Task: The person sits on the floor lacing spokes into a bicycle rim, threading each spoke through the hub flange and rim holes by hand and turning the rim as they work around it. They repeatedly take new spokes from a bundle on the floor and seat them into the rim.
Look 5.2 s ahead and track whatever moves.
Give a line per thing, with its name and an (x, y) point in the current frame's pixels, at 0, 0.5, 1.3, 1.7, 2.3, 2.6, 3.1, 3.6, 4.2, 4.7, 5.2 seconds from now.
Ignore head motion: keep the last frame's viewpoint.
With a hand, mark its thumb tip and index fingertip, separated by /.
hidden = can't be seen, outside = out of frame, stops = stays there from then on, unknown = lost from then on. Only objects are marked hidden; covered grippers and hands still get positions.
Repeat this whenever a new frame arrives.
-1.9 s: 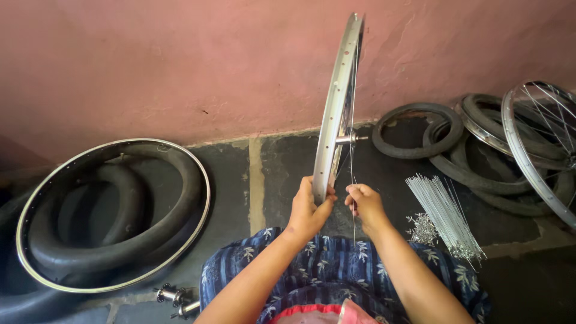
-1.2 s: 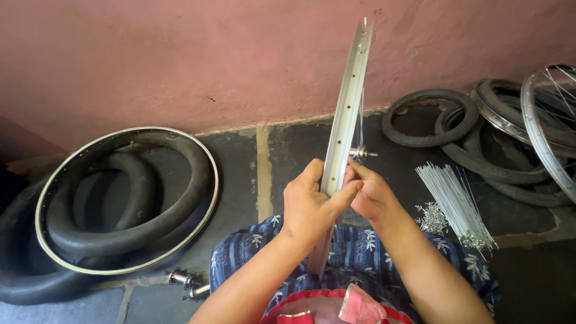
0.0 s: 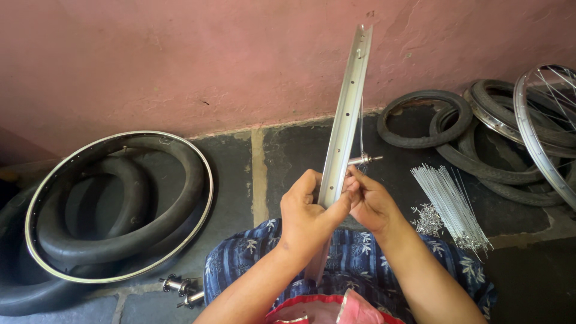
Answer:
silver bicycle rim with hub and spokes: (340, 148) (349, 154) (337, 133) (331, 127) (334, 139) (338, 144) stops
small metal spoke nipple: hidden hidden hidden hidden (369, 180) (335, 181) (333, 184) (330, 183) (333, 190) stops
left hand: (351, 190)/(333, 193) (349, 215)/(351, 193) (334, 201)/(336, 178) (328, 198)/(332, 181) (342, 197)/(338, 177) (347, 199)/(341, 169) (347, 200)/(343, 171) (354, 197)/(342, 170) (353, 201)/(347, 181) stops
right hand: (355, 168)/(347, 170) (358, 209)/(336, 183) (410, 217)/(412, 208) (416, 210)/(415, 207) (375, 187)/(376, 181) (342, 181)/(336, 176) (342, 186)/(335, 180) (343, 191)/(336, 188) (333, 194)/(348, 162) (335, 200)/(348, 162) (331, 200)/(348, 166)

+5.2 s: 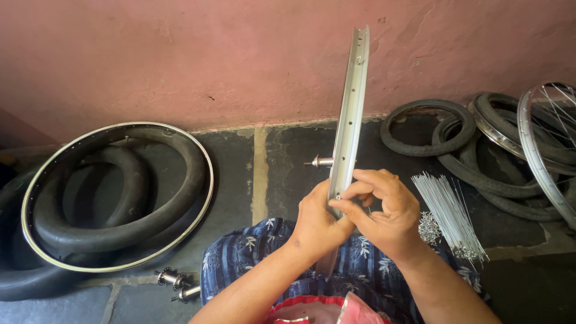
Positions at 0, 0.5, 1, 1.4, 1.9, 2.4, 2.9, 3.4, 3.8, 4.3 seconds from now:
silver bicycle rim with hub and spokes: (346, 147) (344, 146) (334, 147) (335, 147) (345, 124) (361, 147) (347, 155) stops
small metal spoke nipple: (337, 196) (337, 196) (318, 204) (319, 206) hidden hidden hidden hidden hidden hidden
left hand: (357, 207)/(354, 188) (354, 210)/(352, 185) (329, 221)/(334, 198) (331, 221)/(336, 199) (335, 172)/(322, 153) (366, 184)/(358, 169) (367, 198)/(341, 193) (365, 200)/(340, 198) (366, 203)/(338, 204) (361, 204)/(341, 200)
right hand: (336, 202)/(357, 170) (337, 205)/(355, 172) (372, 162)/(377, 155) (343, 172)/(350, 181) (357, 181)/(363, 190) (366, 188)/(361, 188) (348, 174)/(339, 172) (341, 181)/(333, 170) (346, 165)/(336, 168) (348, 170)/(340, 172)

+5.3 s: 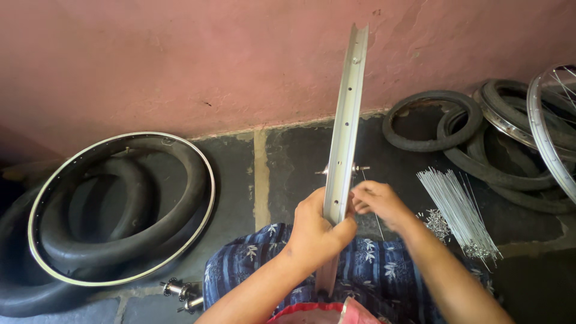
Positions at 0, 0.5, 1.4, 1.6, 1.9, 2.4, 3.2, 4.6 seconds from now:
silver bicycle rim with hub and spokes: (342, 157) (342, 142) (343, 137) (345, 139) (346, 147) (350, 153) stops
small metal spoke nipple: hidden hidden hidden (393, 184) (355, 202) (337, 208) (343, 216) (344, 218)
left hand: (348, 216)/(349, 201) (348, 207)/(347, 194) (349, 204)/(348, 192) (352, 201)/(350, 190) (355, 208)/(350, 194) (364, 216)/(354, 197) (361, 220)/(356, 196) (361, 224)/(356, 205)
right hand: (355, 191)/(351, 195) (414, 226)/(415, 210) (412, 205)/(411, 199) (393, 183)/(393, 178) (363, 205)/(366, 196) (351, 215)/(342, 208) (344, 222)/(348, 199) (339, 224)/(355, 202)

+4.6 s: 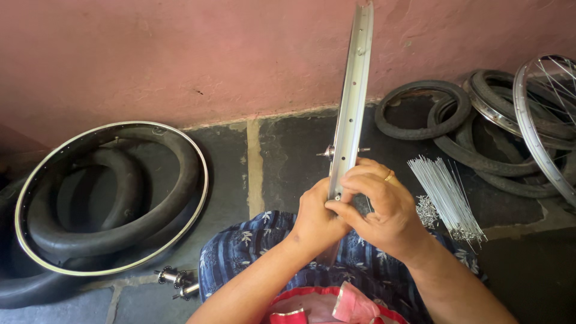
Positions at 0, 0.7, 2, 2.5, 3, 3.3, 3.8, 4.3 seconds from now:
silver bicycle rim with hub and spokes: (347, 135) (344, 136) (339, 108) (345, 142) (340, 144) (338, 144) (337, 140) (339, 130)
left hand: (354, 205)/(349, 187) (347, 212)/(344, 196) (334, 183)/(324, 170) (357, 184)/(339, 171) (351, 196)/(333, 193) (350, 193)/(335, 190) (341, 208)/(342, 184) (343, 201)/(342, 187)
right hand: (332, 203)/(348, 179) (357, 203)/(379, 172) (347, 173)/(346, 177) (359, 169)/(352, 173) (344, 166)/(332, 163) (344, 164)/(333, 165) (353, 174)/(349, 179) (409, 211)/(413, 201)

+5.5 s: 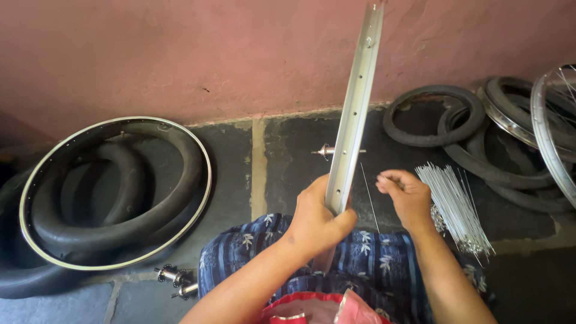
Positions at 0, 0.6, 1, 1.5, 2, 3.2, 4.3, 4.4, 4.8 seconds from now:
silver bicycle rim with hub and spokes: (348, 140) (351, 146) (351, 146) (358, 148) (359, 146) (357, 146) (342, 139) (340, 135) (351, 108)
small metal spoke nipple: (378, 181) (336, 208) (339, 209) (339, 214) (343, 213) (340, 215) (320, 209) hidden hidden
left hand: (347, 208)/(346, 192) (359, 217)/(351, 196) (358, 216)/(351, 196) (360, 224)/(358, 205) (360, 221)/(360, 200) (362, 223)/(358, 201) (333, 224)/(337, 203) (335, 210)/(339, 193) (337, 177)/(328, 157)
right hand: (382, 179)/(381, 173) (351, 217)/(342, 210) (350, 223)/(344, 211) (342, 216)/(350, 205) (338, 215)/(360, 196) (343, 217)/(359, 196) (344, 162)/(350, 170) (346, 163)/(352, 172) (346, 181)/(350, 188)

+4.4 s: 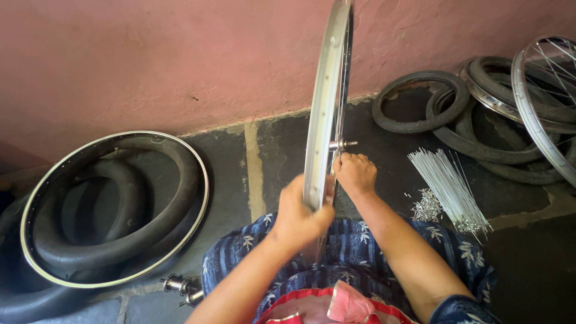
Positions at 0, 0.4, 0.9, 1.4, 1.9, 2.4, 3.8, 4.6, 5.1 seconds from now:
silver bicycle rim with hub and spokes: (325, 128) (334, 101) (337, 130) (336, 142) (334, 145) (331, 135) (338, 133) (340, 139) (341, 138)
small metal spoke nipple: hidden hidden hidden hidden hidden hidden (370, 158) (334, 180) (337, 186)
left hand: (327, 201)/(330, 183) (328, 169)/(317, 151) (343, 175)/(334, 155) (351, 191)/(327, 187) (346, 196)/(316, 169) (341, 197)/(336, 168) (346, 189)/(340, 163) (353, 199)/(346, 171) (355, 199)/(348, 170)
right hand: (338, 156)/(345, 164) (340, 173)/(345, 180) (362, 183)/(354, 186) (340, 161)/(326, 162) (339, 169)/(325, 164) (390, 182)/(392, 174) (376, 164)/(371, 157) (343, 180)/(346, 162) (341, 193)/(340, 176)

